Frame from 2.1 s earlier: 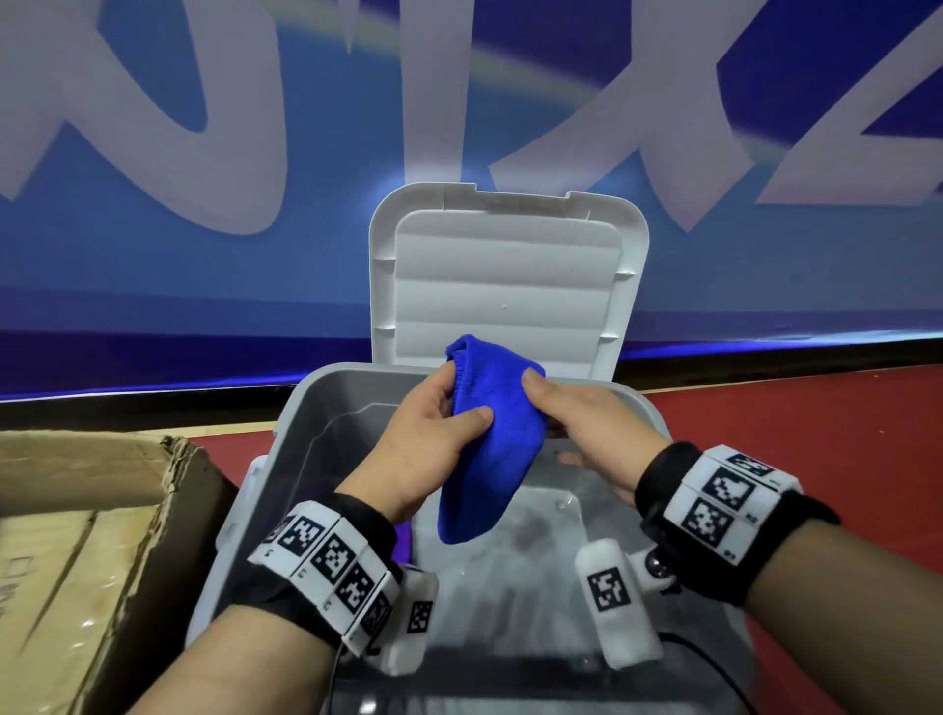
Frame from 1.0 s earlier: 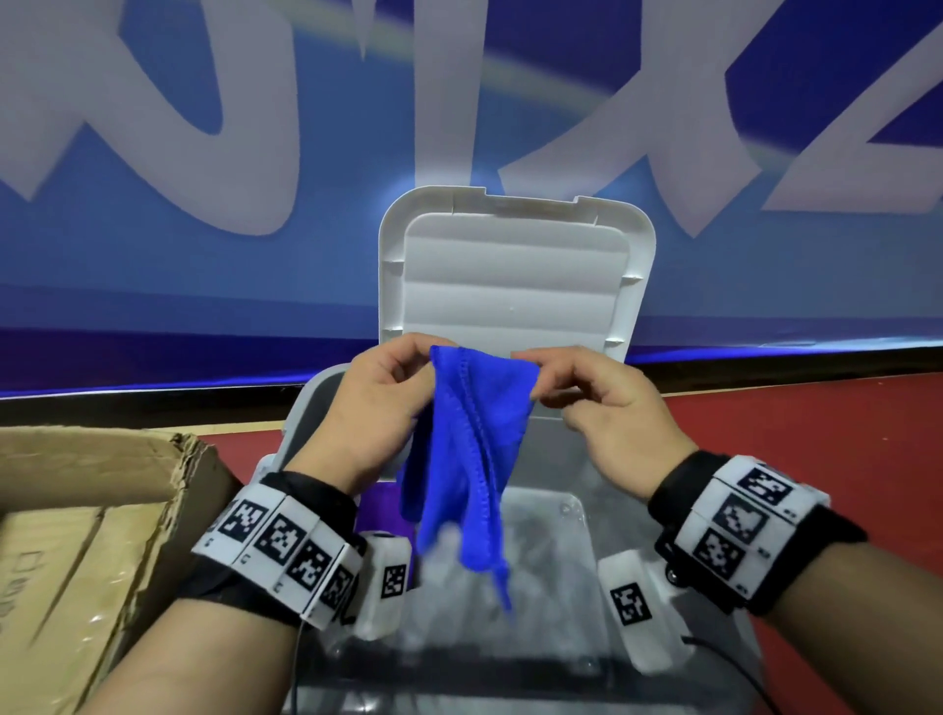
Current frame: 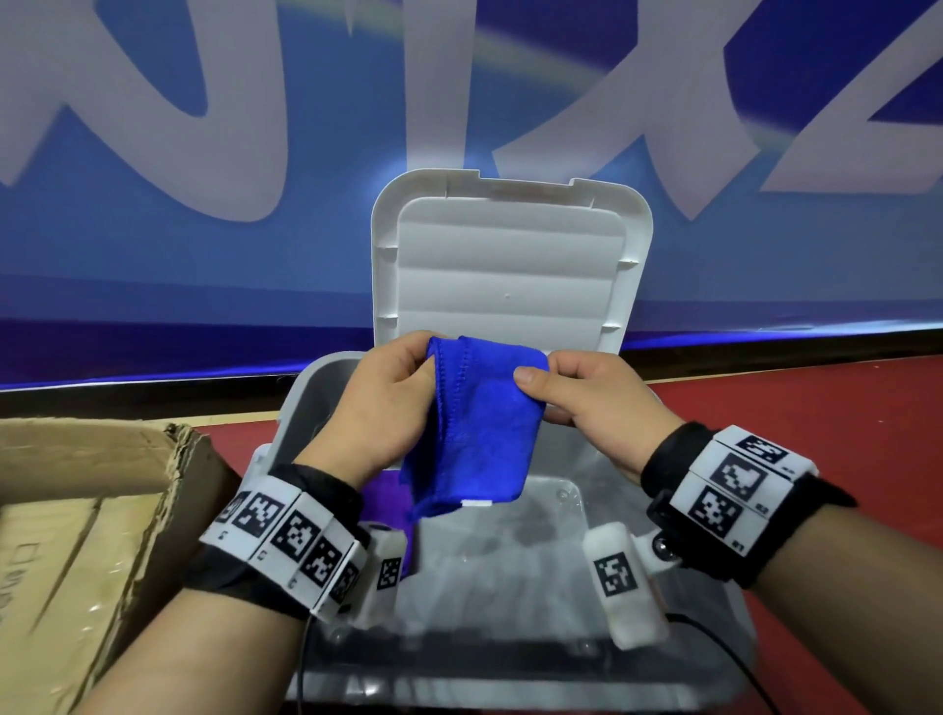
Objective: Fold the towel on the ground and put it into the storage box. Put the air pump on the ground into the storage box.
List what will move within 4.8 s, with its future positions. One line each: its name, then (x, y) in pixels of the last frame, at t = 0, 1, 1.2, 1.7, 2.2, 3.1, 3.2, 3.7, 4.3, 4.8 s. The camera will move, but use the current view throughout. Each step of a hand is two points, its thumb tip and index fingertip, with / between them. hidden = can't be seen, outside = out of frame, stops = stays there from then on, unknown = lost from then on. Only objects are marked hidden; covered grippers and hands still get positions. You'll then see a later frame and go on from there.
blue towel: (477, 422) (502, 402) (498, 408) (498, 483) (445, 479) (469, 465) (469, 465) (469, 465) hidden hidden
left hand: (457, 354)/(472, 361) (483, 380)/(478, 355) (475, 368)/(478, 345) (464, 437)/(420, 394) (379, 477)/(364, 480) (497, 490)/(495, 505) (572, 460)/(550, 474) unknown
right hand: (504, 371)/(536, 403) (516, 383)/(522, 357) (500, 433)/(510, 379) (497, 460)/(489, 464) (474, 473)/(467, 479) (594, 475)/(584, 467) (660, 455)/(644, 457) unknown

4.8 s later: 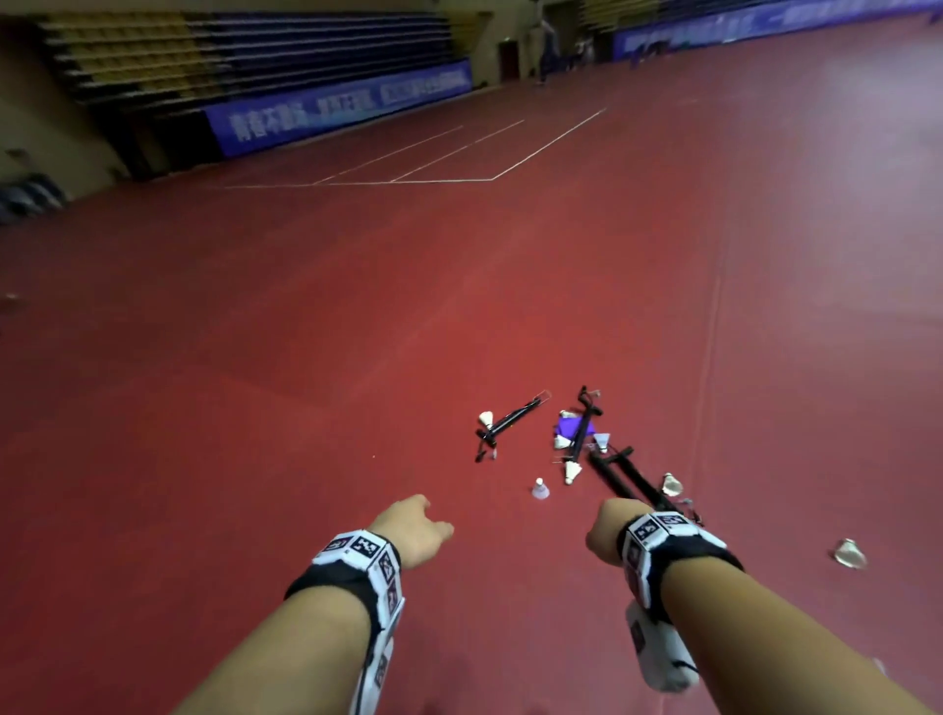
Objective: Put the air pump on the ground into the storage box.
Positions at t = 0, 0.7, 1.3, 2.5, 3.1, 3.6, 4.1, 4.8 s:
purple towel: (575, 427) (575, 427) (575, 427) (575, 427) (587, 405) (638, 355) (581, 341) (417, 482)
black air pump with white logo: (582, 427) (582, 427) (582, 427) (582, 421) (599, 404) (659, 368) (572, 332) (351, 489)
left hand: (450, 519)/(426, 502) (443, 397)/(438, 395) (501, 348)/(495, 353) (558, 427)/(550, 424) (592, 405)/(588, 404) (633, 348)/(631, 350) (605, 336)/(601, 334) (448, 488)/(436, 481)
right hand: (597, 535)/(605, 536) (532, 413)/(539, 417) (558, 375)/(565, 384) (570, 430)/(583, 435) (587, 411)/(599, 415) (629, 369)/(647, 379) (542, 330)/(551, 343) (350, 460)/(337, 499)

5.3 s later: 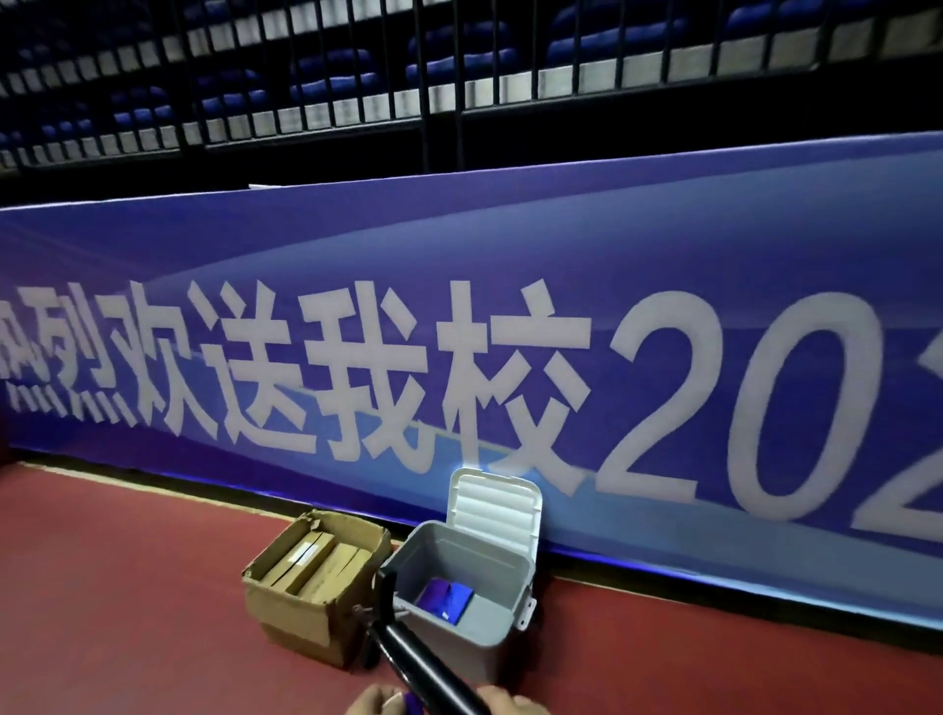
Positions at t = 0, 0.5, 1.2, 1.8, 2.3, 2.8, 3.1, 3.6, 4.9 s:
purple towel: hidden hidden (413, 486) (427, 477) (435, 550) (441, 576) (443, 580) (469, 543) (474, 552)
black air pump with white logo: hidden hidden (438, 423) (452, 459) (455, 550) (465, 572) (471, 582) (464, 541) (464, 541)

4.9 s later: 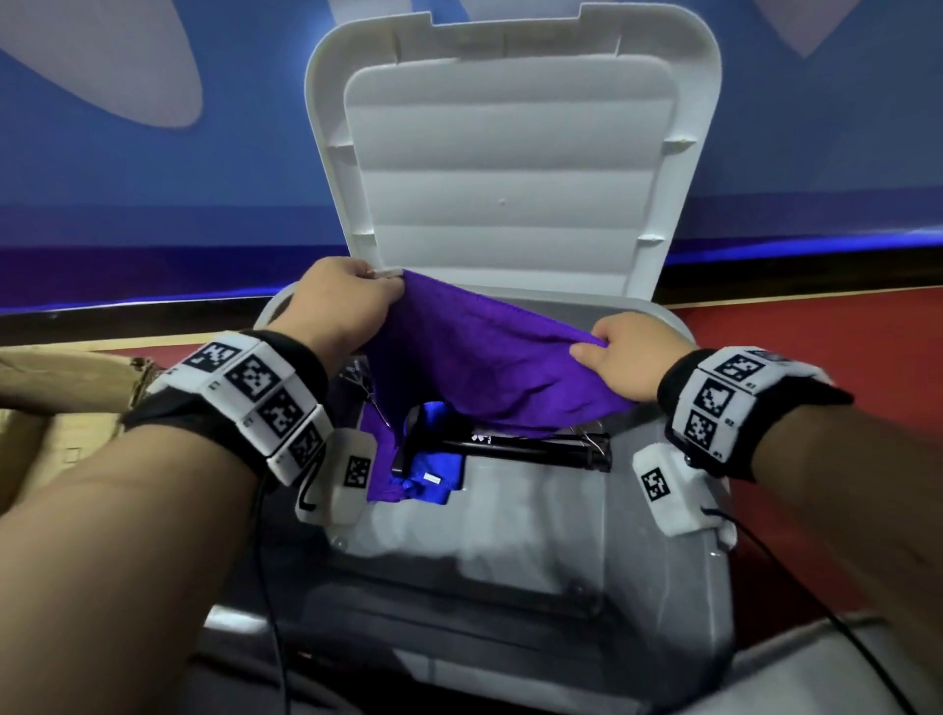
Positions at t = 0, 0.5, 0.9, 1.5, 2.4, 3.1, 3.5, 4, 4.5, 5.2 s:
purple towel: (494, 358) (488, 345) (514, 344) (504, 354) (501, 339) (503, 343) (504, 364) (500, 346) (520, 326) (491, 323)
left hand: (407, 276)/(403, 295) (463, 291)/(467, 285) (497, 343)/(505, 303) (496, 311)/(489, 294) (426, 273)/(430, 276) (467, 285)/(469, 287) (514, 300)/(495, 289) (497, 301)/(496, 283) (510, 265)/(497, 266) (503, 289)/(501, 267)
right hand: (573, 345)/(599, 363) (531, 351)/(487, 295) (505, 298)/(514, 297) (527, 321)/(512, 280) (552, 277)/(561, 240) (517, 289)/(530, 288) (533, 331)/(505, 291) (506, 315)/(514, 255) (507, 303)/(508, 279) (511, 300)/(501, 287)

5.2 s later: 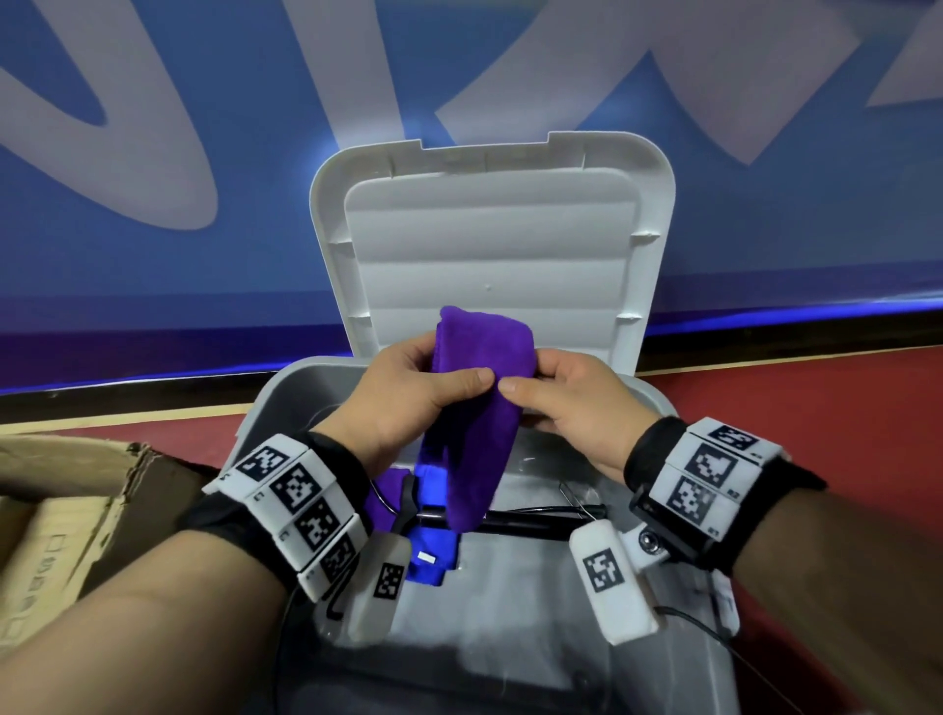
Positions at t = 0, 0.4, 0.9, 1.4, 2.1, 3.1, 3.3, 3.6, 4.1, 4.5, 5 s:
purple towel: (479, 408) (490, 413) (483, 405) (487, 397) (517, 472) (502, 505) (488, 515) (489, 525) stops
black air pump with white logo: (508, 522) (508, 522) (508, 522) (508, 522) (508, 522) (447, 587) (431, 583) (445, 538) (478, 479) (482, 485) (489, 492)
left hand: (489, 377)/(487, 355) (477, 386)/(480, 365) (475, 391)/(472, 359) (469, 373)/(459, 355) (477, 413)/(459, 441) (408, 591)/(436, 582) (392, 588)/(420, 584) (413, 549)/(435, 538) (440, 473)/(446, 458) (427, 535)/(434, 509) (454, 533)/(427, 533)
right hand: (497, 386)/(487, 374) (499, 394)/(493, 352) (491, 397)/(485, 367) (498, 364)/(499, 355) (495, 449)/(503, 453) (491, 487)/(496, 487) (478, 503)/(487, 506) (483, 502)/(502, 518) (525, 489)/(523, 478) (533, 492)/(532, 474) (536, 526)/(539, 518)

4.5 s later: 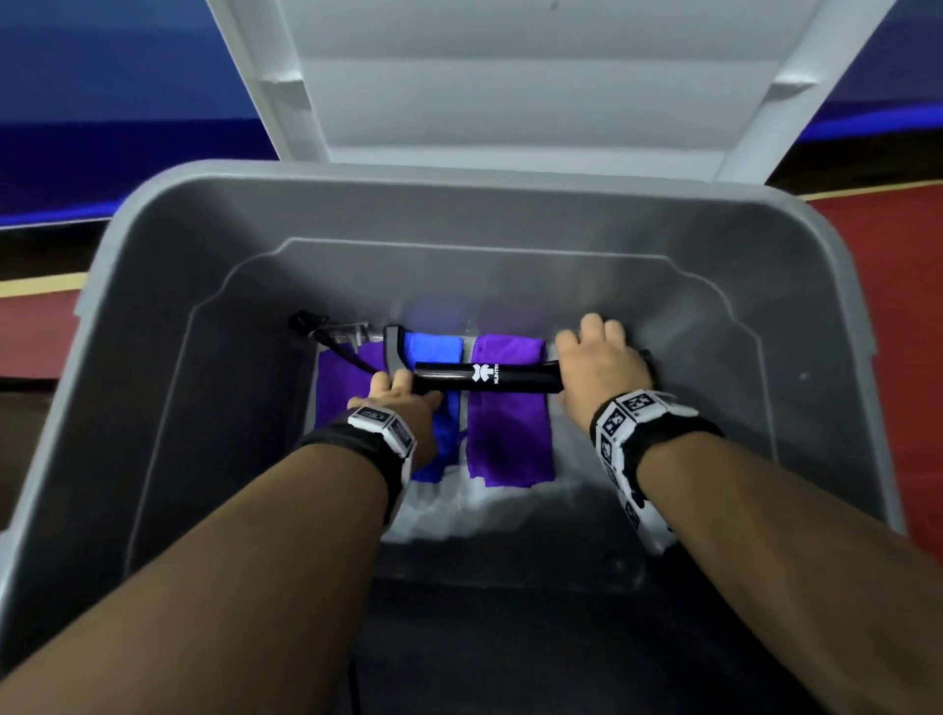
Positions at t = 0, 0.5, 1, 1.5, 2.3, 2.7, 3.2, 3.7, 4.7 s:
black air pump with white logo: (508, 377) (526, 391) (526, 391) hidden hidden hidden hidden hidden hidden
left hand: (432, 438)/(435, 403) (478, 445)/(436, 441) unknown
right hand: (570, 379)/(567, 355) (599, 436)/(595, 420) unknown

